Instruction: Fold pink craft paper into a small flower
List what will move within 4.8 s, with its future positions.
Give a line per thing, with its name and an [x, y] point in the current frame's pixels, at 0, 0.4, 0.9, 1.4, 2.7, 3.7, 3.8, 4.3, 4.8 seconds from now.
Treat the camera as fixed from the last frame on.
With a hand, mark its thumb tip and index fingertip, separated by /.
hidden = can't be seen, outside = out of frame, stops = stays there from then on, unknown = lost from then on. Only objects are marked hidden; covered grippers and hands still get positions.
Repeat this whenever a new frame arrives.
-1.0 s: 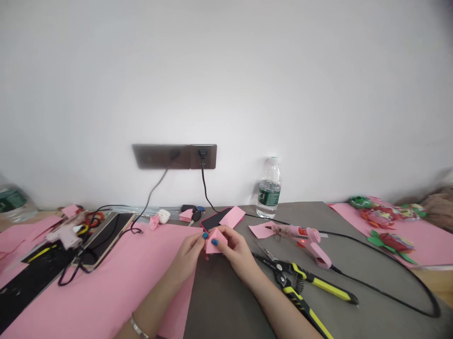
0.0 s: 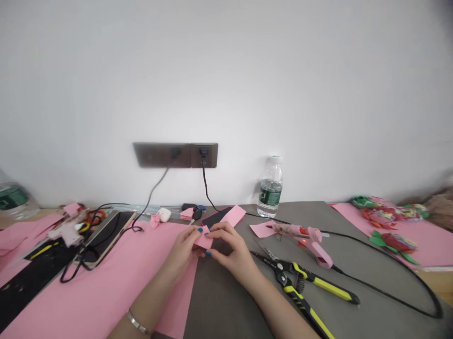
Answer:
small folded pink paper piece: [205, 239] [206, 241] [205, 240] [208, 237] [209, 234] [211, 231] [209, 232] [212, 234] [212, 230]
left hand: [205, 227]/[206, 233] [210, 231]/[206, 240] [208, 230]/[208, 236] [210, 232]/[212, 234] [215, 239]/[213, 226] [212, 235]/[207, 224] [214, 237]/[208, 226] [216, 240]/[212, 225] [212, 238]/[206, 238]
right hand: [207, 249]/[205, 238] [212, 240]/[210, 246] [211, 243]/[208, 240] [212, 240]/[214, 244] [216, 236]/[217, 236] [214, 235]/[219, 244] [214, 236]/[219, 245] [218, 231]/[221, 234] [217, 232]/[220, 235]

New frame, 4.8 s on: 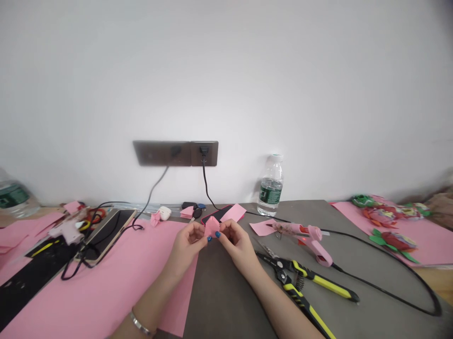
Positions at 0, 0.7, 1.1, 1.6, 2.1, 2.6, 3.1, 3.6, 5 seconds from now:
small folded pink paper piece: [212, 228] [214, 231] [213, 234] [205, 237] [207, 236] [211, 232] [208, 236] [208, 238] [208, 230]
left hand: [212, 236]/[206, 236] [211, 232]/[211, 229] [209, 228]/[209, 231] [203, 227]/[199, 227] [205, 225]/[200, 224] [213, 232]/[215, 234] [213, 238]/[209, 236] [208, 237]/[204, 242] [212, 231]/[213, 235]
right hand: [217, 231]/[220, 233] [222, 230]/[220, 218] [220, 232]/[216, 223] [213, 240]/[214, 241] [214, 237]/[216, 241] [214, 237]/[217, 238] [215, 236]/[217, 229] [218, 235]/[217, 232] [220, 232]/[219, 234]

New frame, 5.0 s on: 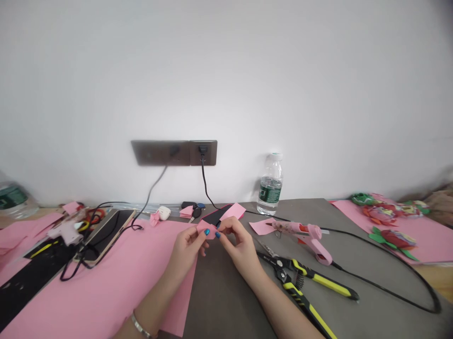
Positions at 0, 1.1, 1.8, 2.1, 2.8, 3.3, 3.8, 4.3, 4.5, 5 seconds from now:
left hand: [211, 231]/[212, 234] [212, 230]/[212, 245] [213, 232]/[211, 240] [212, 232]/[213, 234] [212, 234]/[213, 234] [211, 231]/[213, 236] [209, 229]/[211, 229] [210, 230]/[210, 219] [210, 230]/[211, 222] [211, 231]/[211, 226]
right hand: [219, 232]/[218, 233] [212, 241]/[212, 241] [214, 239]/[215, 241] [214, 237]/[215, 241] [214, 234]/[220, 236] [215, 234]/[215, 237] [213, 236]/[212, 240] [216, 237]/[216, 237] [218, 235]/[215, 237] [219, 233]/[215, 239]

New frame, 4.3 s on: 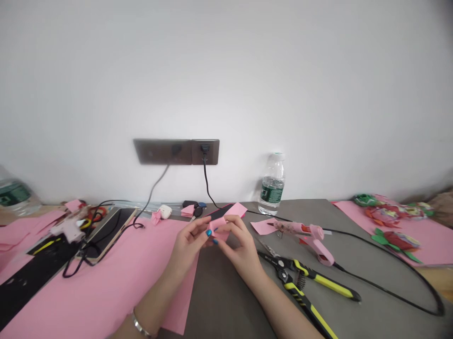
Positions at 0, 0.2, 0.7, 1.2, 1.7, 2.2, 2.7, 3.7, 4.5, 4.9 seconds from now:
small folded pink paper piece: [217, 228] [216, 227] [214, 228] [214, 230] [212, 228] stops
left hand: [211, 229]/[211, 219] [211, 229]/[213, 221] [213, 230]/[212, 225] [212, 231]/[212, 229] [205, 225]/[207, 221] [208, 227]/[207, 221] [206, 224]/[202, 227] [210, 237]/[213, 231] [214, 235]/[208, 223] [210, 229]/[208, 219]
right hand: [217, 236]/[217, 236] [220, 235]/[216, 236] [220, 232]/[217, 238] [217, 230]/[216, 235] [218, 237]/[209, 236] [218, 235]/[214, 224] [215, 238]/[212, 226] [216, 234]/[214, 224] [218, 231]/[220, 230] [218, 234]/[216, 233]

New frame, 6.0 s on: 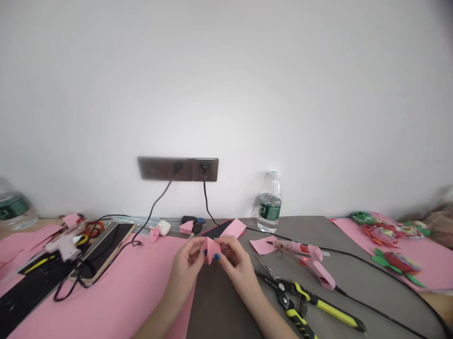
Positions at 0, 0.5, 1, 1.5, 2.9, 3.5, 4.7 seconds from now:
small folded pink paper piece: [211, 250] [210, 250] [213, 247] [214, 250] [207, 254] [214, 267] [211, 254]
left hand: [210, 249]/[211, 242] [208, 247]/[210, 239] [212, 249]/[208, 236] [208, 245]/[210, 243] [214, 255]/[211, 246] [216, 259]/[214, 250] [214, 249]/[213, 249]
right hand: [215, 253]/[214, 243] [214, 260]/[212, 240] [221, 246]/[220, 241] [221, 246]/[221, 241] [221, 246]/[217, 252] [215, 253]/[218, 255] [221, 251]/[220, 251]

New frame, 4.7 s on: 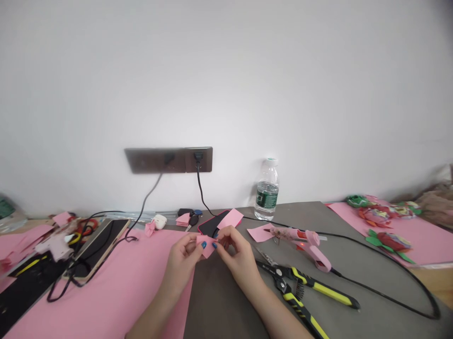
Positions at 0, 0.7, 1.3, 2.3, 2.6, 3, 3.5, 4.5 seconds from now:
left hand: [209, 241]/[209, 240] [207, 240]/[206, 240] [207, 240]/[206, 239] [208, 241]/[210, 247] [210, 245]/[208, 252] [211, 246]/[207, 254] [211, 244]/[208, 249] [208, 241]/[202, 243]
right hand: [217, 242]/[217, 242] [216, 244]/[211, 250] [211, 246]/[211, 245] [220, 247]/[212, 252] [218, 248]/[210, 250] [213, 242]/[215, 249] [213, 242]/[217, 249] [211, 246]/[214, 258]

